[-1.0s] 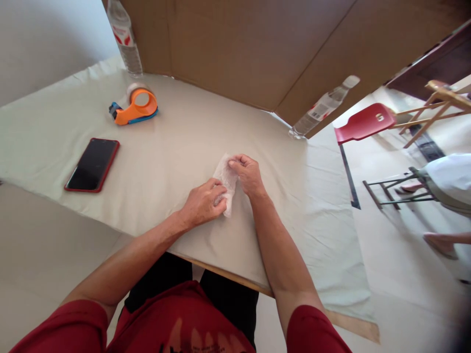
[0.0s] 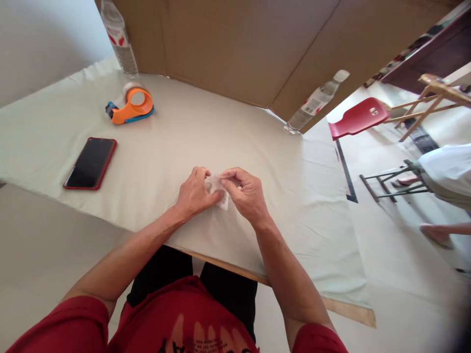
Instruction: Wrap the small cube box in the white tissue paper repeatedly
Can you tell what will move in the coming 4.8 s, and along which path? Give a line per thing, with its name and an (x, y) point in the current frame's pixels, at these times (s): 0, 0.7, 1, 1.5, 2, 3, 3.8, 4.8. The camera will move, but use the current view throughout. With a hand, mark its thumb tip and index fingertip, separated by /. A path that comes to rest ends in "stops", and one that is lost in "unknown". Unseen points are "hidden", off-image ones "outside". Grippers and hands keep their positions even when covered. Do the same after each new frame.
white tissue paper: (217, 189) (217, 195) (216, 196) (219, 195) (221, 196) (220, 199) (220, 203) (218, 206)
small cube box with red logo: hidden hidden hidden (219, 198) (221, 199) (219, 205) (220, 208) (219, 209)
left hand: (217, 190)/(210, 175) (209, 204)/(223, 187) (217, 202)/(225, 189) (220, 190)/(217, 192) (224, 200)/(222, 193) (222, 198)/(222, 185) (221, 203)/(225, 192) (220, 202)/(221, 197)
right hand: (223, 180)/(218, 179) (219, 203)/(211, 203) (217, 205)/(208, 206) (215, 203)/(216, 177) (218, 203)/(224, 174) (225, 193)/(224, 180) (228, 191)/(225, 194) (224, 194)/(221, 199)

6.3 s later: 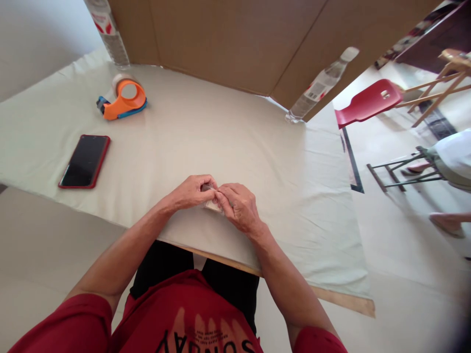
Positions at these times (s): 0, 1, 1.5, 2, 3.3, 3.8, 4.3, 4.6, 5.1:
white tissue paper: (213, 201) (212, 201) (212, 200) (213, 199) (215, 195) stops
small cube box with red logo: (213, 204) (212, 203) (212, 202) (213, 201) (213, 197) (212, 193) (214, 191) (212, 190) (216, 192)
left hand: (217, 193)/(215, 193) (218, 191)/(216, 192) (220, 191)/(217, 191) (219, 189)/(216, 190) (218, 185)/(217, 185) (213, 186)/(215, 183) (209, 186)/(212, 182) (207, 187)/(212, 182) (210, 190)/(215, 181)
right hand: (217, 193)/(213, 198) (217, 193)/(214, 195) (216, 194)/(214, 189) (217, 193)/(215, 191) (216, 192)/(214, 185) (216, 193)/(213, 189) (223, 191)/(221, 182) (219, 193)/(219, 179) (222, 182)/(220, 183)

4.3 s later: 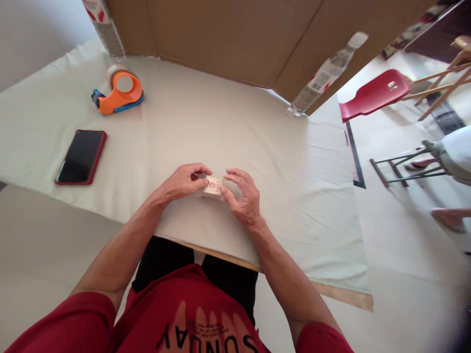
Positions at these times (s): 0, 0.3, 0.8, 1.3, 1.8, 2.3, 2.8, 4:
small cube box with red logo: (213, 186) (212, 186) (215, 188) (217, 191) (219, 191) (215, 191) (220, 193) (220, 194)
left hand: (209, 182)/(212, 178) (206, 182)/(212, 177) (209, 185)/(215, 177) (212, 188)/(218, 176) (216, 188)/(218, 181) (217, 186)/(218, 181) (216, 189)/(220, 180) (217, 189)/(221, 182)
right hand: (222, 187)/(221, 178) (219, 189)/(219, 175) (222, 177)/(219, 178) (226, 177)/(225, 170) (223, 179)/(219, 183) (218, 189)/(214, 186) (223, 187)/(223, 175) (220, 187)/(219, 185)

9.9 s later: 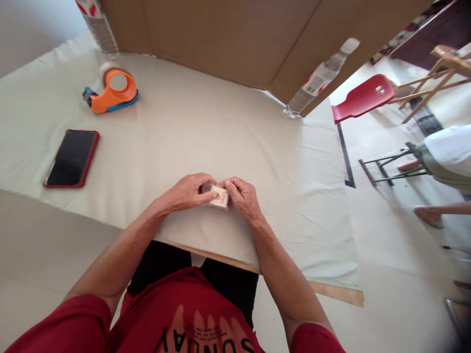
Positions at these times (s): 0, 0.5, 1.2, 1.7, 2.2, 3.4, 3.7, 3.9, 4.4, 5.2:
white tissue paper: (218, 195) (218, 195) (218, 189) (219, 172) (218, 174) (222, 171) (222, 166) (222, 165) (222, 171) (217, 173)
small cube box with red logo: (219, 197) (219, 198) (221, 196) (221, 191) (221, 185) (221, 185) (221, 185) (221, 185) (221, 185) (269, 187)
left hand: (215, 193)/(217, 188) (215, 194)/(217, 187) (215, 197)/(220, 170) (216, 187)/(212, 156) (214, 180)/(214, 168) (198, 168)/(194, 172) (185, 163)/(184, 153) (203, 171)/(201, 150) (201, 166)/(197, 153) (189, 173)/(195, 159)
right hand: (225, 182)/(221, 189) (225, 182)/(220, 189) (227, 174)/(222, 181) (229, 138)/(229, 149) (228, 164)/(229, 168) (245, 163)/(244, 159) (251, 162)/(256, 151) (240, 164)/(242, 156) (224, 217)/(221, 221) (272, 188)/(275, 176)

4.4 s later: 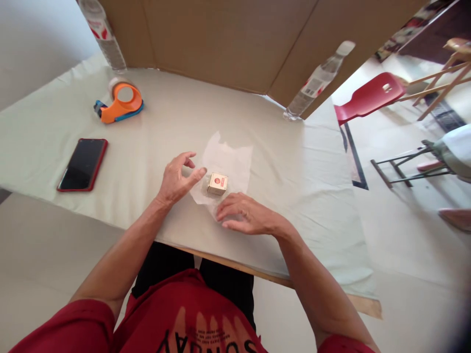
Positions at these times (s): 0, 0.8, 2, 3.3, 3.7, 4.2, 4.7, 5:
white tissue paper: (222, 174) (218, 176) (215, 176) (215, 176) (215, 176) (215, 176) (220, 164) (221, 159)
small cube box with red logo: (217, 183) (269, 189) (271, 185) (218, 173) (215, 172) (216, 176) (219, 173) (220, 172)
left hand: (201, 169)/(197, 157) (191, 176)/(196, 163) (204, 196)/(208, 183) (206, 196)/(205, 169) (204, 197)/(204, 170) (189, 209)/(200, 200) (201, 182)/(203, 186) (209, 177)/(207, 176)
right hand: (224, 218)/(221, 223) (273, 190)/(276, 178) (251, 186)/(254, 168) (219, 183)/(219, 166) (216, 182)/(217, 165) (218, 185)/(218, 167) (224, 201)/(225, 174) (231, 175)/(232, 179)

